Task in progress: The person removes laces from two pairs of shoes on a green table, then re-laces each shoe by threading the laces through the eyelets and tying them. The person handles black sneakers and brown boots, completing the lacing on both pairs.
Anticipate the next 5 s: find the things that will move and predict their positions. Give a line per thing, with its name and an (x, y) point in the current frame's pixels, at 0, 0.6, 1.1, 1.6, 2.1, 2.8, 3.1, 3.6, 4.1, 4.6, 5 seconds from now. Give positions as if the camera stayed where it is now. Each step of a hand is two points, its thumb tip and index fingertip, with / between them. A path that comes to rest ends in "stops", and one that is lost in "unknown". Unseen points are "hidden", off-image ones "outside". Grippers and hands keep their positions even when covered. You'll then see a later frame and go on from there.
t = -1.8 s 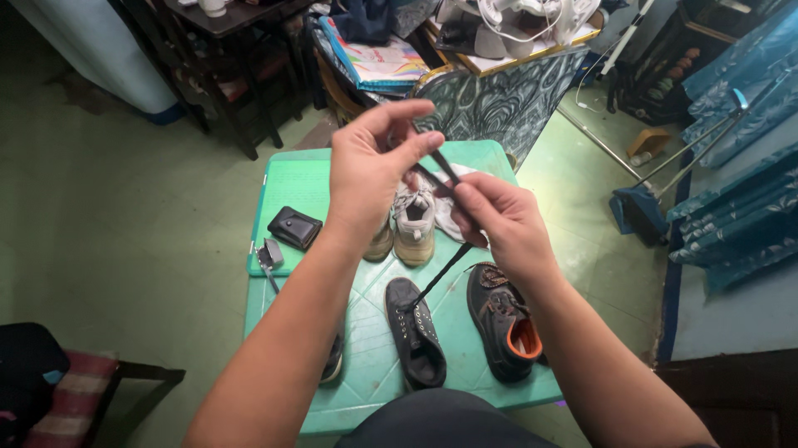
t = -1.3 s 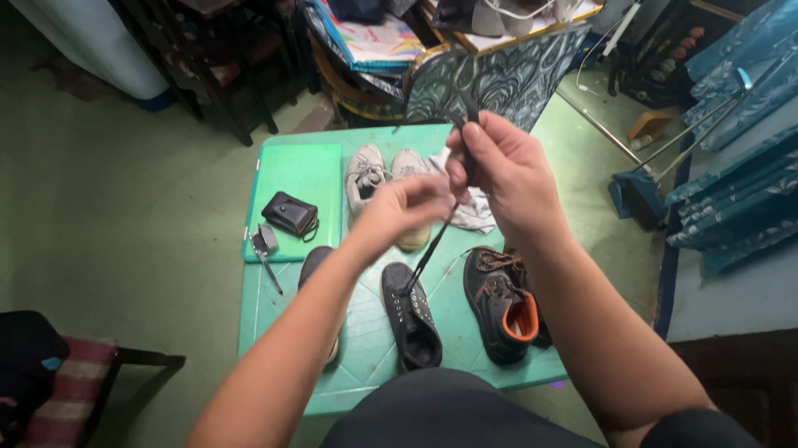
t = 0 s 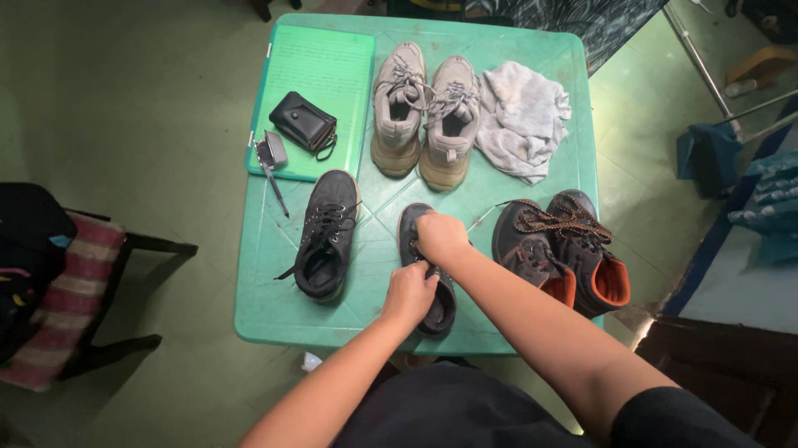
black sneaker: (425, 268) (425, 267) (424, 268) (425, 275) (422, 275) (432, 298) (432, 298) (432, 298) (432, 298) (443, 287) (443, 293)
black shoelace: (431, 264) (443, 253) (435, 246) (429, 248) (426, 253) (437, 229) (473, 182) (499, 164) (517, 148) (572, 185) (532, 160)
left hand: (436, 277)/(429, 273) (438, 274)/(431, 274) (442, 274)/(436, 277) (418, 244)/(413, 245) (403, 258)/(405, 262) (433, 226)/(435, 235) (474, 176)/(490, 188) (511, 135)/(535, 153) (458, 183)/(473, 139) (437, 275)/(435, 244) (442, 237)/(447, 231)
right hand: (422, 244)/(427, 236) (427, 237)/(428, 239) (433, 248)/(430, 240) (429, 273)/(431, 234) (421, 276)/(442, 250) (483, 199)/(476, 211) (478, 238)/(470, 214) (447, 241)/(440, 227) (512, 156)/(497, 164) (593, 84)/(550, 115) (624, 64)/(575, 103)

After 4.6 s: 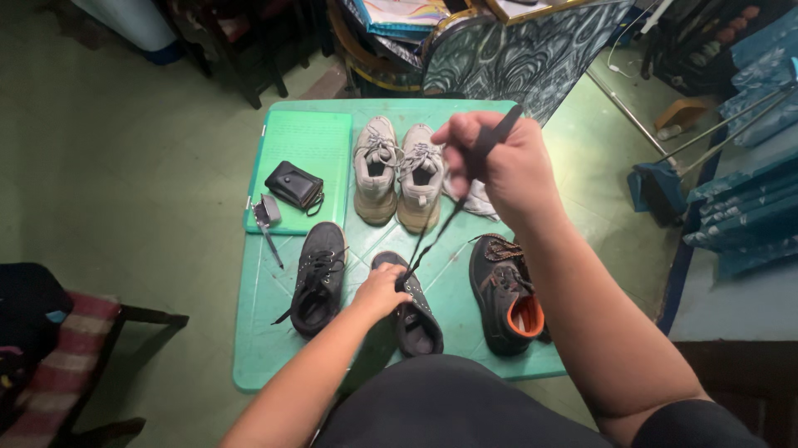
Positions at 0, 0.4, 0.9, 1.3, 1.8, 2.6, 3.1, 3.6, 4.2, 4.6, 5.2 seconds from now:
black sneaker: (411, 309) (409, 312) (409, 306) (409, 306) (409, 306) (409, 306) (396, 293) (393, 286) (377, 289) stops
black shoelace: (465, 189) (460, 184) (441, 190) (433, 152) (461, 136) (441, 261) (419, 269) (405, 255) (383, 268) (407, 261) (408, 263)
left hand: (407, 299)/(403, 271) (405, 262)/(410, 257) (409, 180)/(432, 186) (449, 111)/(481, 121) (498, 47)/(521, 69) (544, 309)/(546, 306) (381, 273)/(378, 263) (397, 262)/(390, 256) (359, 270)/(355, 271) (368, 281)/(367, 285) (373, 284)/(368, 288)
right hand: (461, 118)/(442, 141) (481, 104)/(459, 132) (470, 116)/(441, 134) (489, 104)/(481, 147) (519, 62)/(489, 99) (466, 140)/(448, 139) (421, 218)/(407, 201) (397, 263)/(385, 224) (369, 268)/(350, 229) (385, 290)/(384, 281) (381, 290)/(380, 280)

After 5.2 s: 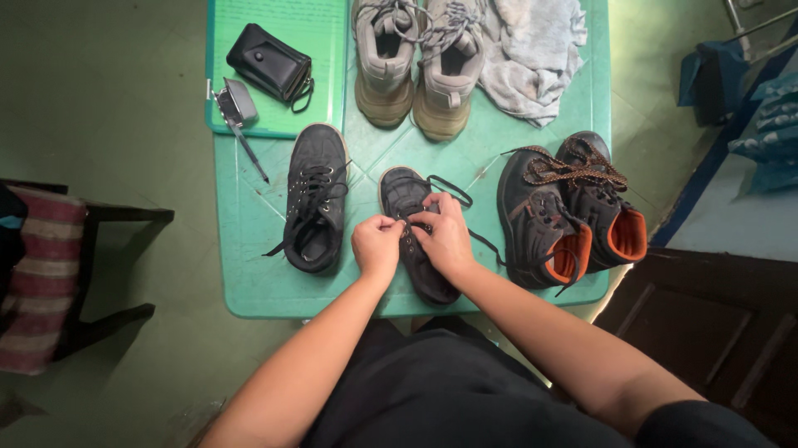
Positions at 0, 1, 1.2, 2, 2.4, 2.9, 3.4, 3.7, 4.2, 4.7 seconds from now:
black shoelace: (446, 199) (464, 196) (500, 184) (440, 211) (441, 219) (434, 233) (434, 183) (458, 166) (437, 131) (430, 192)
left hand: (402, 221)/(396, 225) (413, 226)/(399, 218) (411, 226)/(399, 219) (408, 231)/(389, 219) (402, 218)/(397, 209) (412, 237)/(410, 215) (413, 184)/(410, 178) (426, 162)/(423, 157) (407, 105)/(403, 96) (432, 200)/(420, 196)
right hand: (414, 232)/(412, 220) (577, 163)/(552, 165) outside (415, 221)/(425, 218) (433, 252)/(443, 249) (437, 219)/(440, 212) (464, 186)/(458, 180) (504, 176)/(503, 167) (499, 189)/(500, 186) (450, 198)/(445, 192)

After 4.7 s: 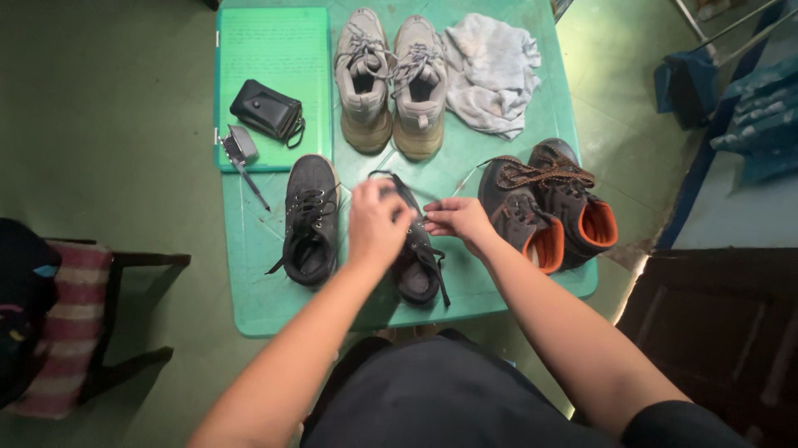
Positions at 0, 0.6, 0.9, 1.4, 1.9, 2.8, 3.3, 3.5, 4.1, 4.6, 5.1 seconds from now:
black sneaker: (415, 246) (408, 242) (408, 244) (404, 246) (403, 248) (398, 246) (396, 247) (395, 247) (392, 253) (391, 255) (394, 247)
black shoelace: (411, 209) (409, 219) (408, 217) (399, 223) (329, 181) (369, 222) (370, 248) (367, 252) (358, 214) (370, 202) (352, 193)
left hand: (411, 214)/(400, 212) (406, 234)/(403, 228) (407, 235)/(403, 229) (378, 215)/(374, 213) (139, 78)/(156, 84) (356, 217)/(356, 217) (355, 253)/(356, 255) (350, 263)/(350, 265) (353, 196)/(359, 198) (348, 178)/(356, 183) (290, 159)/(299, 167)
right hand: (434, 214)/(429, 209) (425, 224)/(418, 212) (412, 227)/(413, 213) (424, 249)/(430, 211) (422, 251)/(429, 216) (414, 240)/(418, 211) (414, 241)/(417, 213) (412, 243)/(409, 219) (381, 240)/(381, 223) (372, 251)/(370, 240) (402, 251)/(401, 250)

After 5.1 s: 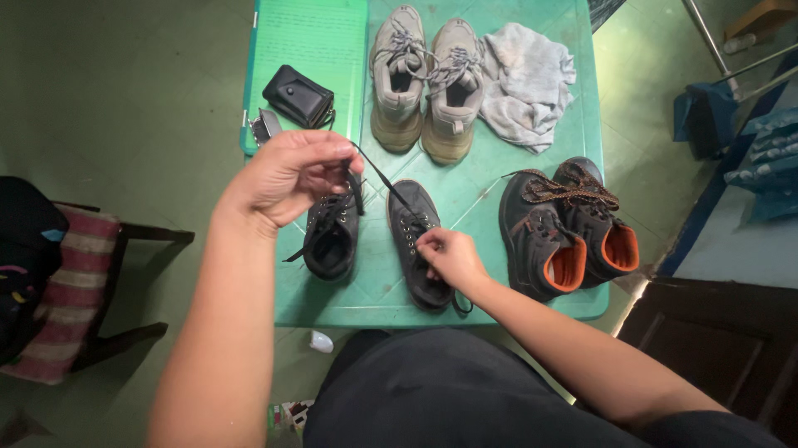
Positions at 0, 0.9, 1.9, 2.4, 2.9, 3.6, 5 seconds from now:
black shoelace: (387, 187) (359, 183) (423, 158) (438, 158) (407, 220) stops
left hand: (341, 146)/(349, 156) (285, 158)/(292, 159) (378, 170)/(375, 166) (379, 190)/(370, 194) (397, 231)/(392, 232) (392, 227)/(386, 223) (399, 232)/(393, 222)
right hand: (423, 249)/(421, 247) (407, 210)/(407, 202) (431, 149)/(427, 137) (455, 141)/(450, 130) (421, 236)/(419, 229) (411, 249)/(412, 237) (414, 249)/(414, 238)

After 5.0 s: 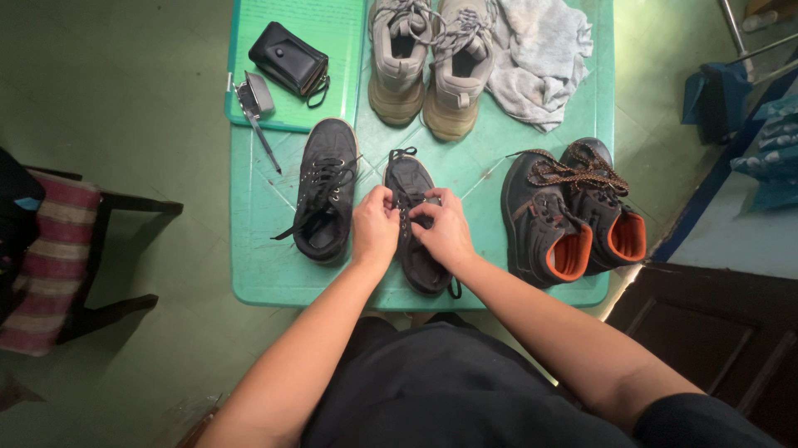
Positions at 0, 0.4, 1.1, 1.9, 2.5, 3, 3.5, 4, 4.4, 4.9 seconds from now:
black sneaker: (415, 225) (417, 225) (421, 221) (425, 222) (426, 220) (426, 218) (424, 219) (423, 215) (427, 216) (430, 217)
black shoelace: (404, 202) (405, 202) (434, 188) (420, 200) (423, 205) (421, 204) (422, 203) (429, 221) (436, 225) (451, 206)
left hand: (397, 210)/(391, 199) (402, 213)/(390, 210) (404, 205)/(393, 197) (412, 215)/(398, 201) (411, 207)/(402, 202) (401, 197)/(402, 202) (413, 214)/(405, 217) (410, 216)/(404, 204) (412, 213)/(413, 210) (430, 257)/(428, 238)
right hand: (413, 229)/(413, 216) (415, 224)/(416, 217) (475, 159)/(470, 162) (427, 216)/(428, 204) (434, 216)/(437, 210) (419, 216)/(421, 211) (419, 219)/(427, 216) (438, 249)/(441, 247) (436, 221)/(443, 212) (452, 189)/(450, 202)

